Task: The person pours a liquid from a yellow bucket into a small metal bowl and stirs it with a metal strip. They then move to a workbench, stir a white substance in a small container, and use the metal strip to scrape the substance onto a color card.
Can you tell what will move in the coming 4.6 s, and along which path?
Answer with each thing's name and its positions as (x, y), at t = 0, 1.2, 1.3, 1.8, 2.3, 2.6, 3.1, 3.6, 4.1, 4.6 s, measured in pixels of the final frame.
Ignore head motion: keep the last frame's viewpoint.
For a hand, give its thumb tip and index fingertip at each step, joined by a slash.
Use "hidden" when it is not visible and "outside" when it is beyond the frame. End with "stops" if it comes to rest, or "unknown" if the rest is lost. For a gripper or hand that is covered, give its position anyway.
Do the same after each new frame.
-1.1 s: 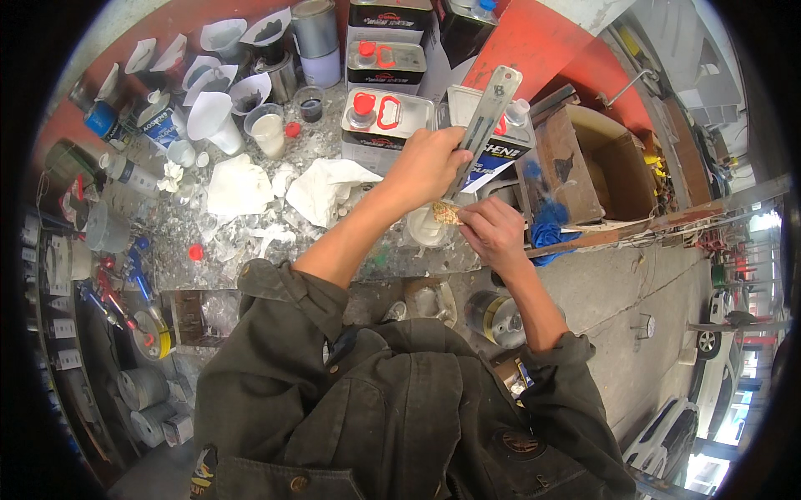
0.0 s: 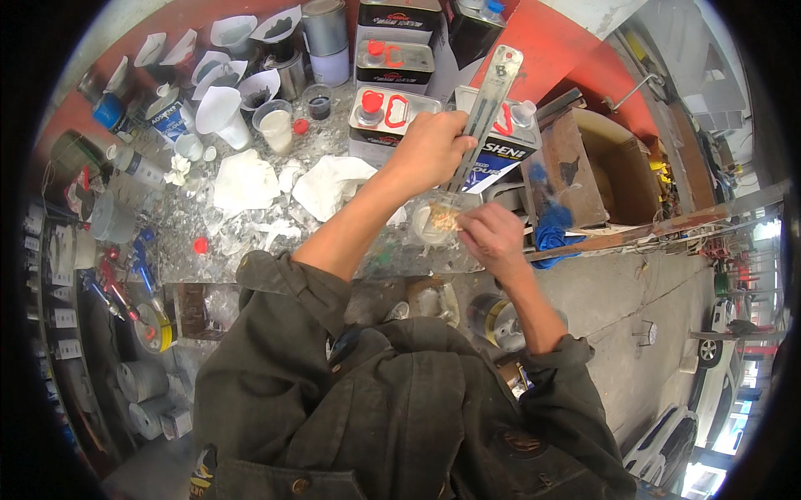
long metal strip: (481, 121) (475, 117) (476, 120) (475, 118) (471, 119) (476, 120) (466, 118) (460, 128) (471, 151) (481, 155)
small patterned color card: (444, 220) (438, 224) (434, 231) (436, 230) (436, 236) (434, 230) (454, 229) (467, 215) stops
left hand: (472, 141)/(452, 140) (473, 129)/(455, 129) (472, 126)/(458, 125) (474, 120)/(453, 119) (473, 120)/(451, 122) (478, 123)/(452, 125) (464, 124)/(447, 126) (457, 143)/(441, 143) (463, 165)/(451, 165) (466, 174)/(449, 172)
right hand: (463, 230)/(464, 222) (457, 232)/(456, 226) (454, 240)/(452, 231) (454, 238)/(454, 231) (457, 241)/(455, 235) (455, 238)/(452, 232) (464, 235)/(466, 230) (471, 223)/(476, 229) (452, 224)/(454, 229) (458, 213)/(456, 222)

